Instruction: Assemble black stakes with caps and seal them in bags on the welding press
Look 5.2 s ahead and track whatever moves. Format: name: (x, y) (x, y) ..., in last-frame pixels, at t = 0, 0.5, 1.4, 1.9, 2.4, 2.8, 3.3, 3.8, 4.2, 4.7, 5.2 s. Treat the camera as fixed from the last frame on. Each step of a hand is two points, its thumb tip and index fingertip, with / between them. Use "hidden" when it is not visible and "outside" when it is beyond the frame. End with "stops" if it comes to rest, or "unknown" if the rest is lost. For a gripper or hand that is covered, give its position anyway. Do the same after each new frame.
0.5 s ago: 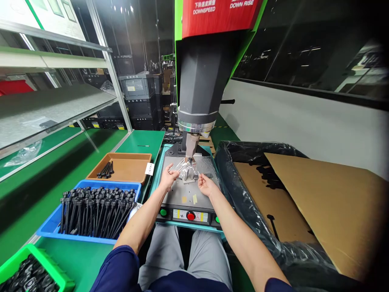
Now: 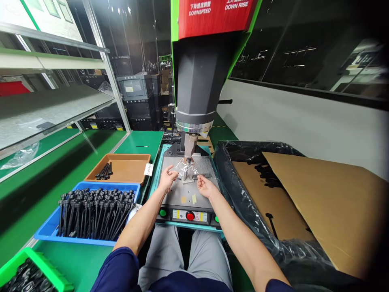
black plastic stake: hidden hidden hidden hidden hidden hidden (193, 165) (191, 162) (193, 167) (198, 189) (172, 201)
left hand: (179, 172)/(173, 165) (179, 171)/(173, 165) (162, 211)/(155, 200) (162, 211)/(156, 200) (171, 195)/(169, 188) (184, 171)/(182, 173) (184, 168)/(181, 167) (183, 165)/(180, 164) (183, 168)/(180, 165) (180, 186)/(177, 182) (170, 211)/(172, 210)

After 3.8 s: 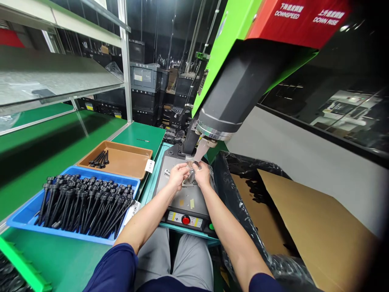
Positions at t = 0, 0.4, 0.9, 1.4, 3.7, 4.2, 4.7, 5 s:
black plastic stake: (196, 165) (198, 171) (204, 195) (181, 204) hidden hidden hidden hidden
black plastic stake: hidden hidden hidden hidden hidden hidden (269, 263) (213, 234)
small black cap: hidden hidden hidden hidden hidden outside (135, 206) (182, 219)
left hand: (191, 167)/(186, 165) (190, 170)/(186, 167) (183, 188)/(179, 183) (178, 214)/(179, 214) outside outside (136, 217)/(134, 206) (184, 230)/(181, 216)
right hand: (194, 164)/(194, 162) (195, 171)/(197, 168) (200, 196)/(201, 188) (194, 204)/(192, 193) unknown

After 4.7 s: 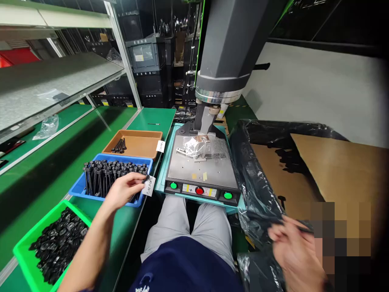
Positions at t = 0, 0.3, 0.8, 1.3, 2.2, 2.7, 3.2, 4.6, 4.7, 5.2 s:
black plastic stake: (280, 222) (217, 197) (212, 199) (197, 206) (205, 173) (205, 148) (201, 144) stops
small black cap: (146, 178) (186, 187) (188, 190) (189, 183) (204, 159) (208, 142) (205, 136) hidden hidden hidden
left hand: (146, 186)/(146, 179) (188, 195)/(187, 184) (188, 196)/(189, 187) (188, 185)/(189, 179) (188, 150)/(186, 151) (197, 143)/(191, 135) (196, 138)/(189, 130) (193, 143)/(186, 137) (192, 143)/(186, 138) (190, 145)/(184, 142)
right hand: (278, 218)/(269, 214) (216, 197)/(214, 194) (212, 200)/(211, 196) (201, 208)/(197, 204) (203, 160)/(204, 158) (204, 143)/(207, 140) (203, 136)/(204, 134) (214, 139)/(212, 142) (214, 139)/(212, 142) (215, 143)/(210, 147)

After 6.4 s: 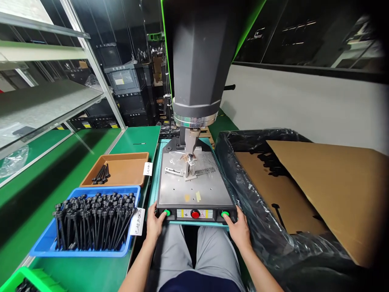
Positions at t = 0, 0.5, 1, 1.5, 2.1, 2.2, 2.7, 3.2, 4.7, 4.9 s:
black plastic stake: (188, 166) (188, 166) (188, 166) (188, 166) (190, 164) (190, 164) (191, 162) (200, 199) (44, 224) (54, 232)
left hand: (164, 211)/(158, 201) (163, 207)/(157, 199) (176, 178)/(171, 173) (180, 163)/(178, 166) (182, 160)/(179, 161) (182, 160)/(179, 161) (181, 160)/(177, 162) (179, 167)/(175, 171) (45, 234)/(47, 232) (56, 236)/(57, 235)
right hand: (226, 213)/(235, 205) (225, 214)/(235, 204) (229, 214)/(234, 207) (200, 197)/(200, 191) (190, 160)/(191, 154) (189, 158)/(190, 154) (190, 156)/(190, 154) (194, 185)/(194, 178) (188, 208)/(189, 199) (188, 209)/(190, 200)

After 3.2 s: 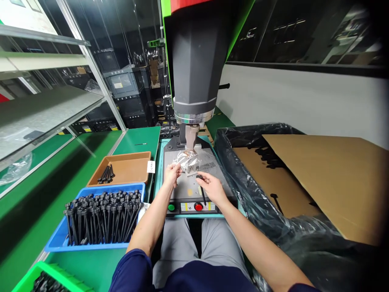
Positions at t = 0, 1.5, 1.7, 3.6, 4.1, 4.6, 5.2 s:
black plastic stake: (202, 191) (55, 222) (65, 230) hidden hidden hidden hidden
black plastic stake: hidden hidden hidden hidden hidden (307, 260) (199, 220)
small black cap: hidden hidden hidden hidden (43, 278) (161, 206) (187, 210)
left hand: (182, 163)/(178, 166) (58, 231)/(59, 229) (67, 233)/(68, 232) unknown
right hand: (196, 178)/(196, 172) (192, 198)/(192, 191) (192, 199)/(193, 192) unknown

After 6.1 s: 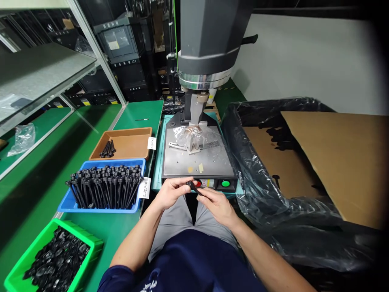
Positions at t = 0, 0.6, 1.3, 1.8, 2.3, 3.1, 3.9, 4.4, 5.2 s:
black plastic stake: (198, 192) (203, 179) (200, 141) (193, 136) (192, 137) (193, 140) stops
small black cap: (190, 184) (196, 163) (203, 133) (195, 128) (194, 128) hidden hidden hidden hidden
left hand: (190, 188)/(193, 179) (190, 162)/(187, 155) (184, 138)/(178, 134) (183, 130)/(177, 127) (182, 131)/(177, 128) (179, 134)/(173, 131) (177, 133)/(171, 131) (174, 133)/(168, 132) (181, 128)/(178, 131)
right hand: (200, 196)/(192, 191) (198, 161)/(194, 161) (201, 135)/(202, 131) (193, 129)/(195, 126) (195, 128)/(194, 127) (211, 128)/(206, 131) (207, 126)/(205, 131) (204, 127)/(207, 130) (213, 127)/(215, 130)

